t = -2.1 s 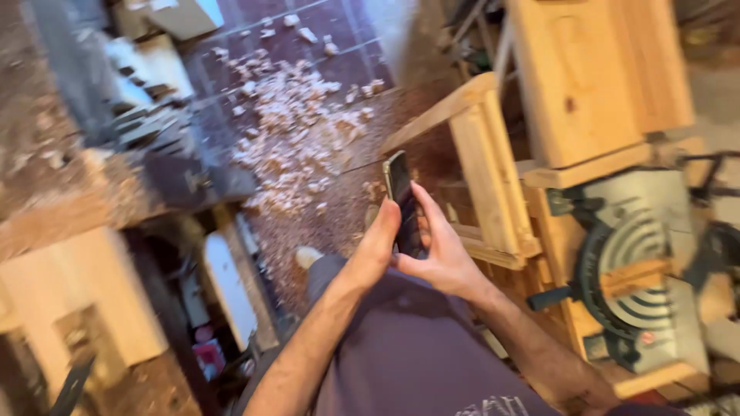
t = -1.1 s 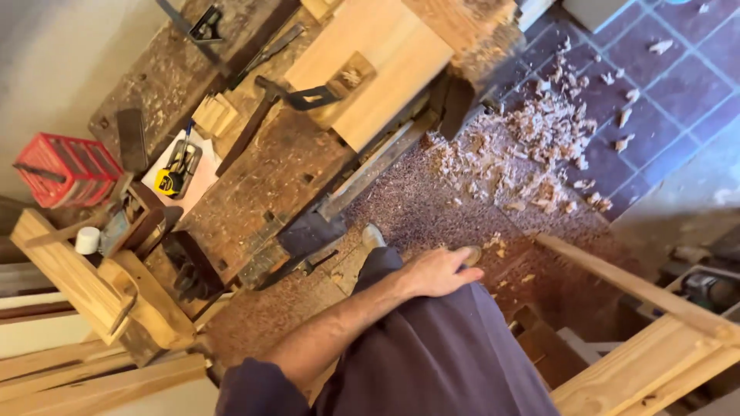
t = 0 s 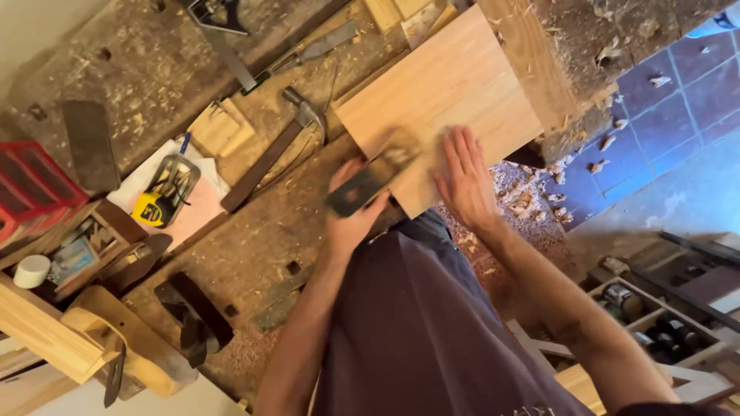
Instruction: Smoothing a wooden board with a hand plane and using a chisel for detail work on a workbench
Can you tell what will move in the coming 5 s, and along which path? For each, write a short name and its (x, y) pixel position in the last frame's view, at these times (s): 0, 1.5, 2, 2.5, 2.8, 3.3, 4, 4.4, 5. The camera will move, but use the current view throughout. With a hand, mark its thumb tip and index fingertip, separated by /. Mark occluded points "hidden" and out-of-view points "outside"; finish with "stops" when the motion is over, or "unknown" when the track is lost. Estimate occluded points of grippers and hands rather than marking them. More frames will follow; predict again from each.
small wooden hand plane: (376, 173) (301, 242) (319, 240) (368, 224) (376, 210) (558, 106) (463, 147) (476, 147) (565, 91)
wide pale wooden board: (442, 110) (430, 118) (421, 109) (430, 98) stops
left hand: (390, 193)/(367, 169) (301, 267)/(278, 248) (323, 268)/(297, 240) (363, 244)/(358, 211) (384, 221)/(381, 184) (564, 89)/(574, 59) (489, 119)/(493, 100) (493, 143)/(488, 111) (556, 100)/(567, 62)
right hand: (432, 176)/(440, 138) (403, 221)/(420, 179) (405, 210)/(425, 158) (385, 189)/(387, 187) (414, 163)/(413, 171) (616, 38)/(607, 50) (531, 97)/(528, 105) (542, 95)/(531, 99) (591, 61)/(589, 60)

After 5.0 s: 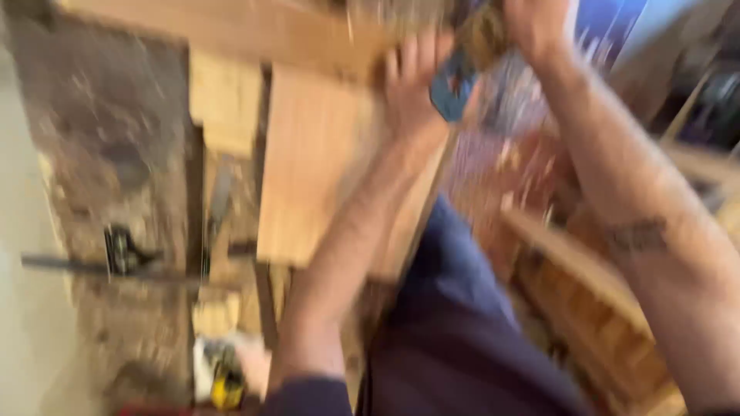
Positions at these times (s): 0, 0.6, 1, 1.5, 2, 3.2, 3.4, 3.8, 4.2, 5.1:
small wooden hand plane: (474, 55) (358, 273) (255, 408) (305, 390) (313, 384) (384, 247) (351, 344) (309, 414) outside (297, 413)
wide pale wooden board: (347, 173) (347, 173) (321, 199) (347, 174) (351, 166) stops
left hand: (463, 105)/(441, 62) (362, 308)/(322, 280) outside outside outside/(290, 412) (369, 280)/(346, 252) (347, 381)/(327, 365) outside outside outside
right hand: (469, 36)/(467, 35) (404, 239)/(388, 210) (303, 352)/(255, 342) (326, 343)/(289, 319) (413, 215)/(424, 174) (373, 195)/(368, 184) (354, 281)/(337, 249) (338, 265)/(325, 214) (375, 303)/(368, 268) (418, 225)/(415, 198)

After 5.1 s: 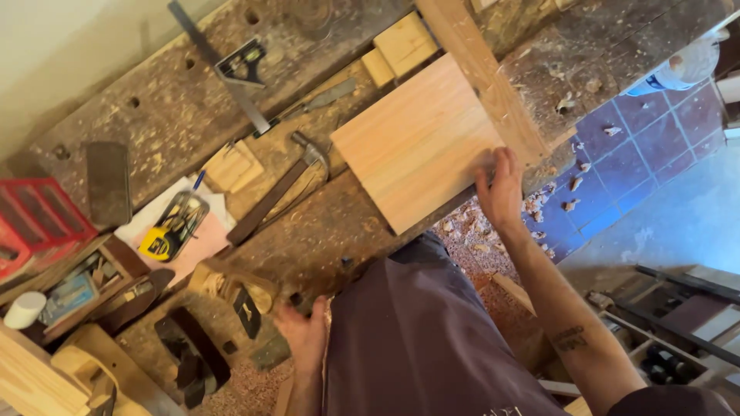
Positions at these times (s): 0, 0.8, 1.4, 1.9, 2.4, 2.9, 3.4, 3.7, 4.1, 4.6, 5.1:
wide pale wooden board: (420, 142) (419, 134) (304, 216) (388, 178) (437, 181) (432, 191) (424, 195) (419, 194) (437, 199) (427, 173) (438, 163)
left hand: (328, 299)/(296, 297) (427, 242)/(392, 198) (284, 287)/(265, 264) (344, 304)/(328, 269) (385, 300)/(368, 312) (377, 274)/(357, 268) (365, 235)/(351, 221) (360, 253)/(346, 239) (375, 263)/(359, 251) (377, 208)/(371, 211) (392, 207)/(386, 213)
right hand: (475, 174)/(492, 151) (501, 156)/(517, 120) (404, 249)/(390, 238) (505, 216)/(493, 198) (539, 226)/(533, 206) (500, 200)/(514, 185) (520, 183)/(516, 179) (520, 175)/(512, 170) (528, 175)/(524, 166) (487, 157)/(500, 143) (468, 155)/(491, 130)

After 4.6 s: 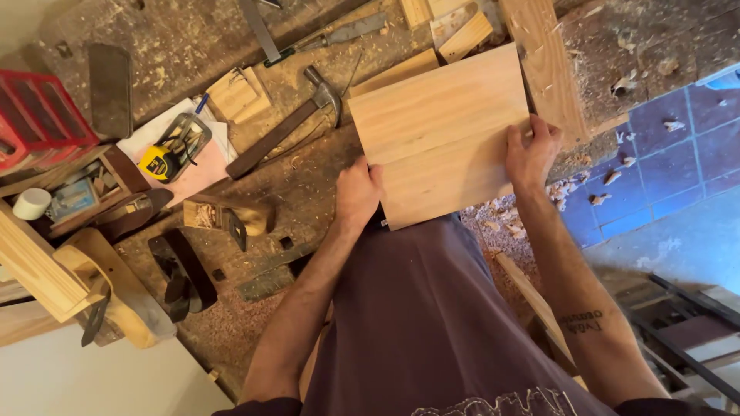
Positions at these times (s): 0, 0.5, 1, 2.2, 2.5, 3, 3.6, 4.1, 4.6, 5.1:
wide pale wooden board: (443, 136) (457, 127) stops
steel chisel: (347, 32) (347, 32) (347, 32) (347, 32) (347, 32) (347, 32) (344, 47) (403, 150) (409, 147) (411, 146)
left hand: (376, 166)/(370, 168) (392, 168)/(386, 174) (231, 271)/(273, 253) (23, 86)/(81, 75) (197, 142)/(203, 141) (333, 36)/(334, 36) (351, 47)/(354, 46) (400, 127)/(407, 121) (410, 121)/(417, 119) (412, 117)/(422, 114)
right hand: (512, 129)/(530, 116) (487, 124)/(522, 98) (439, 151)/(468, 116) (382, 187)/(388, 158) (384, 186)/(390, 154) (425, 172)/(427, 144) (435, 150)/(437, 132) (395, 156)/(404, 145) (417, 150)/(420, 140) (466, 145)/(471, 136)

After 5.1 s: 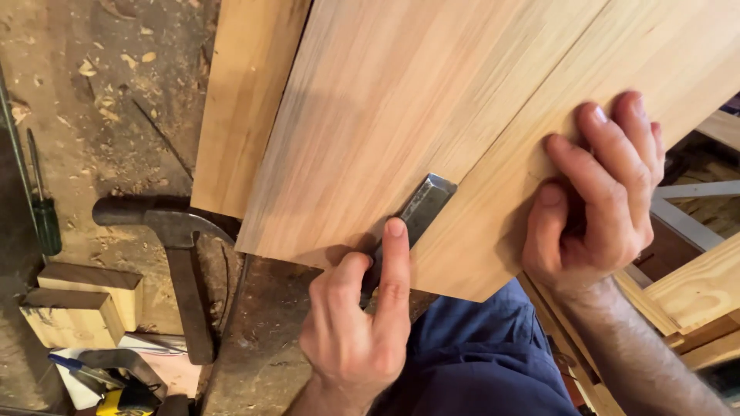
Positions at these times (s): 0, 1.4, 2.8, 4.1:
steel chisel: (412, 222) (445, 173) (502, 68) (535, 61)
left hand: (376, 241)/(393, 221) (443, 205)/(464, 162) (570, 70)/outside (639, 56)/outside
right hand: (558, 182)/(556, 143) (572, 179)/(571, 145) (589, 170)/(581, 142) (608, 171)/(587, 145)

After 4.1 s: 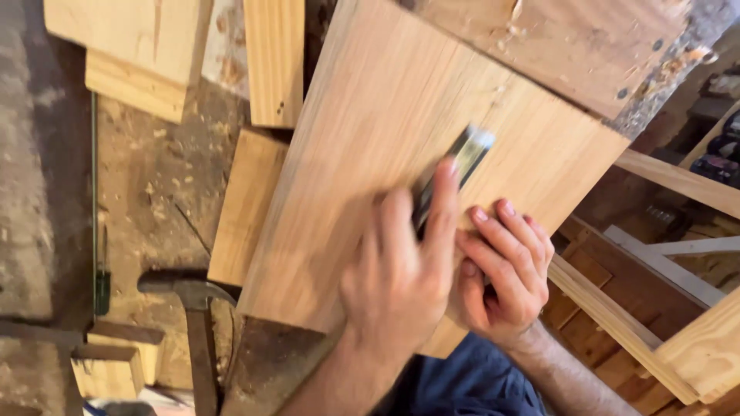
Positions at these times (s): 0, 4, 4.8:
steel chisel: (454, 171) (325, 387) (300, 412)
left hand: (433, 208)/(449, 161) (327, 413)/(315, 380) outside
right hand: (475, 259)/(462, 241) (501, 162)/(505, 183) (444, 242)/(479, 180)

